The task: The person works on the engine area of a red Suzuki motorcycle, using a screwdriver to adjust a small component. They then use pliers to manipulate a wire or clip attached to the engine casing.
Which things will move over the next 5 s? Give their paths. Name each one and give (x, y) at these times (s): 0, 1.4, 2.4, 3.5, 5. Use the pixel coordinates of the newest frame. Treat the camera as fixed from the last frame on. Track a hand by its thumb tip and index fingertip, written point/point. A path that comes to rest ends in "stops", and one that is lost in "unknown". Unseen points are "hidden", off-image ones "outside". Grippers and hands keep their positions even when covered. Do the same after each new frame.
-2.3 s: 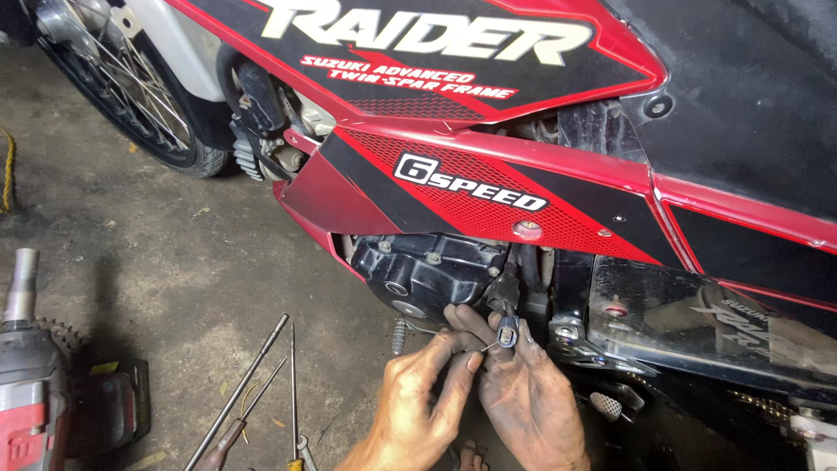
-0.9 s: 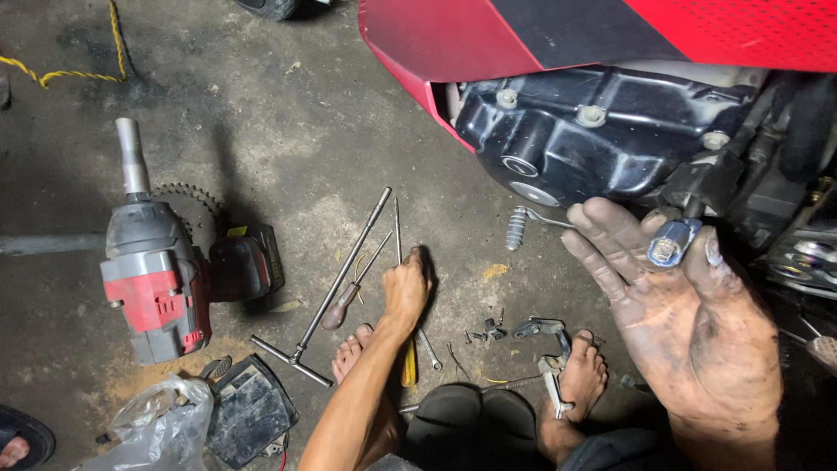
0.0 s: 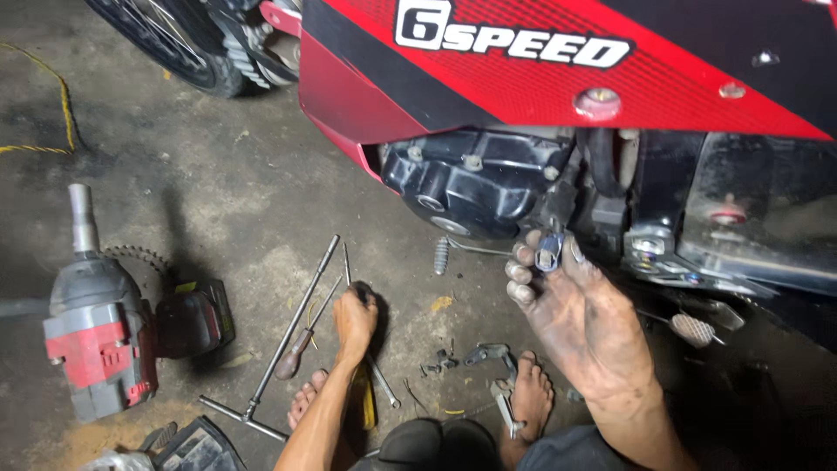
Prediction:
blue electrical connector: (549, 251) (556, 267) (555, 265) (548, 265) (565, 265)
left hand: (368, 298)/(364, 296) (519, 303)/(529, 271) (515, 301)/(524, 270) (513, 294)/(524, 289) (515, 296)/(523, 278)
right hand: (573, 248)/(536, 239) (577, 264)/(548, 245) (583, 268)/(550, 249) (571, 262)/(544, 258) (586, 261)/(552, 252)

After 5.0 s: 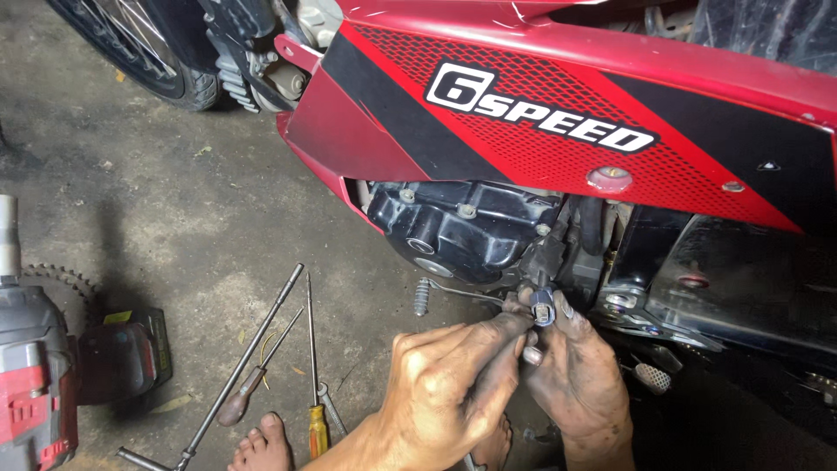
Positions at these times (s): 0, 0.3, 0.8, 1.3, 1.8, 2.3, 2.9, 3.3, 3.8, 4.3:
blue electrical connector: (543, 309) (536, 308) (532, 303) (526, 306) (518, 301) (512, 299) (528, 301) (532, 303) (520, 307) (528, 303)
thin bare metal wire: hidden hidden (512, 320) (508, 324) (502, 318) (497, 313) (512, 348) (526, 363) hidden hidden
left hand: (517, 345)/(525, 327) (514, 342)/(521, 324) (503, 336)/(509, 330) (505, 333)/(531, 310) (472, 345)/(490, 302) (492, 322)/(504, 327) (515, 379)/(546, 349) (543, 403)/(566, 376) (488, 365)/(492, 321) (500, 364)/(509, 337)
right hand: (563, 305)/(530, 295) (561, 306)/(522, 292) (548, 310)/(543, 297) (540, 313)/(517, 292) (524, 308)/(504, 293) (524, 311)/(507, 288) (546, 298)/(511, 287) (551, 301)/(514, 293) (534, 321)/(511, 295) (546, 308)/(511, 290)

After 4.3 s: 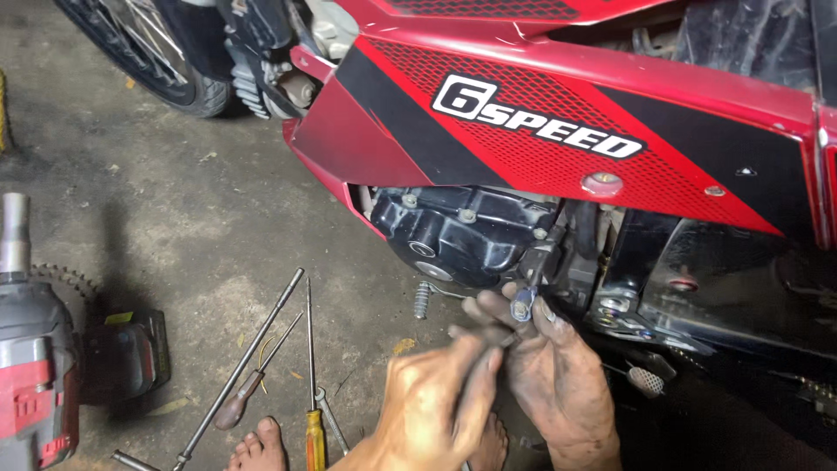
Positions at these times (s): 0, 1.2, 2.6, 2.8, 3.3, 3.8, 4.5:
blue electrical connector: (523, 305) (523, 301) (545, 304) (542, 307) (540, 307) (529, 308) (518, 303)
thin bare metal wire: hidden hidden (535, 339) (532, 337) (526, 331) (508, 326) (503, 322)
left hand: (495, 360)/(504, 335) (496, 337)/(502, 317) (527, 367)/(541, 352) (525, 364)/(533, 342) (514, 356)/(524, 328) (496, 338)/(505, 344) (493, 336)/(492, 341)
right hand: (540, 310)/(507, 292) (535, 313)/(507, 290) (569, 292)/(501, 313) (567, 296)/(498, 312) (561, 308)/(524, 303) (539, 308)/(504, 305) (529, 304)/(496, 294)

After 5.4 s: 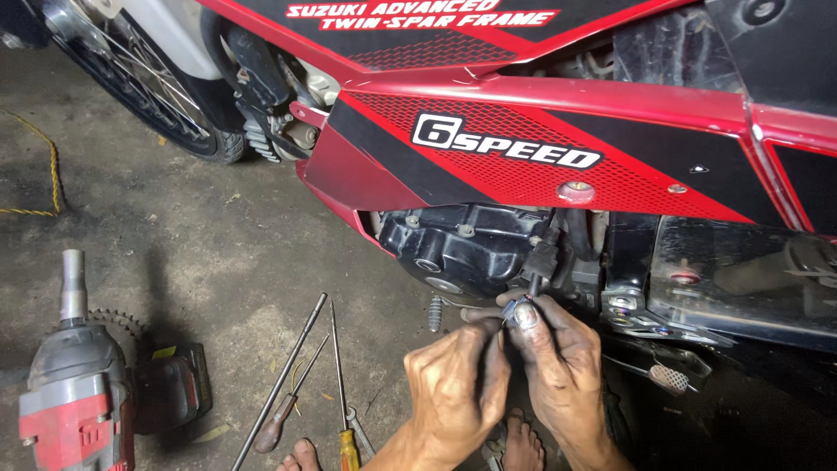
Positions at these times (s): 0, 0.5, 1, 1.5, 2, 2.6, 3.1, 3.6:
blue electrical connector: (515, 310) (510, 311) (529, 312) (520, 307) (523, 310) (524, 295) (533, 316) (533, 316)
thin bare metal wire: (502, 324) (493, 322) (484, 320) hidden hidden hidden hidden hidden
short yellow wire: hidden hidden hidden (309, 377) (309, 377) (309, 377) (358, 420) outside
left hand: (495, 337)/(498, 335) (498, 332)/(491, 343) (504, 330)/(505, 340) (500, 319)/(501, 332) (479, 323)/(498, 321) (309, 420)/(310, 396) (293, 371)/(294, 363) (440, 441)/(434, 444)
right hand: (525, 311)/(497, 304) (520, 317)/(498, 307) (544, 312)/(515, 301) (529, 315)/(500, 296) (523, 307)/(501, 295) (510, 306)/(497, 278) (492, 426)/(475, 411) (469, 462)/(447, 423)

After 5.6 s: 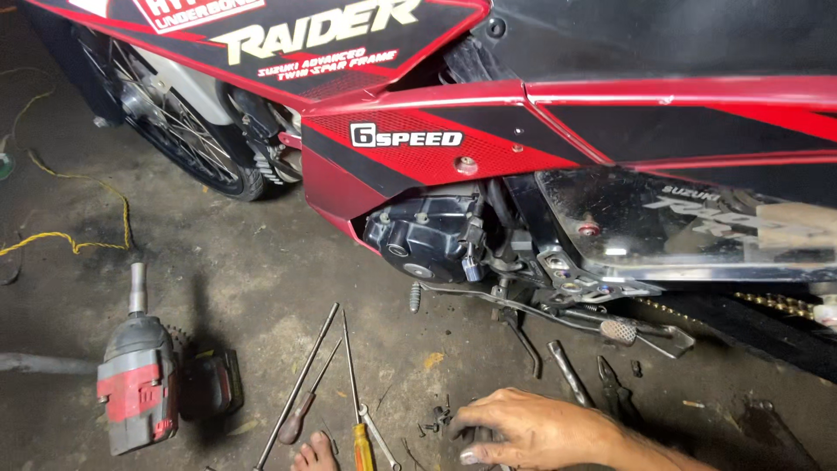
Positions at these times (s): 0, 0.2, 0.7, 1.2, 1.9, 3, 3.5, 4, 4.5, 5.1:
short yellow wire: hidden hidden hidden hidden hidden (421, 369) (433, 377) (439, 369) stops
left hand: (321, 430)/(316, 438) (313, 433)/(309, 429) (322, 440)/(305, 433) (319, 441)/(311, 432) (322, 440)/(312, 432) (416, 376)/(421, 393) (435, 388)/(418, 379) (447, 376)/(435, 371) (445, 378)/(447, 373) (454, 380)/(445, 348)
right hand: (467, 458)/(453, 436) (468, 454)/(453, 429) (471, 457)/(458, 431) (466, 453)/(454, 430) (468, 452)/(456, 429) (436, 382)/(425, 350) (442, 374)/(439, 373) (447, 371)/(444, 365) (452, 373)/(447, 372) (453, 370)/(445, 365)

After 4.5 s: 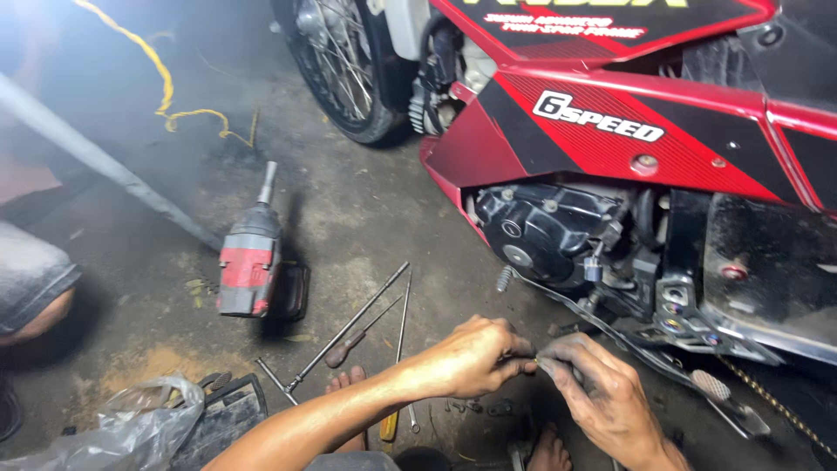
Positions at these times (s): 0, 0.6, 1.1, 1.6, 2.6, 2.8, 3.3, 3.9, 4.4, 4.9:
short yellow wire: (535, 360) (536, 357) (538, 361) (536, 356) (550, 351) (550, 352) (558, 347) (551, 354) (556, 371) (553, 356)
left hand: (531, 368)/(529, 365) (541, 373)/(532, 342) (527, 371)/(507, 356) (536, 366)/(512, 359) (538, 358)/(516, 363) (540, 361)/(515, 366) (551, 366)/(560, 347) (526, 352)/(535, 347) (540, 376)/(546, 364) (540, 359)/(542, 350)
right hand: (550, 365)/(542, 362) (552, 363)/(541, 356) (556, 365)/(548, 360) (553, 361)/(546, 358) (563, 361)/(564, 342) (567, 358)/(564, 352) (561, 347)/(572, 346) (569, 369)/(562, 355) (581, 379)/(568, 372) (570, 368)/(571, 348)

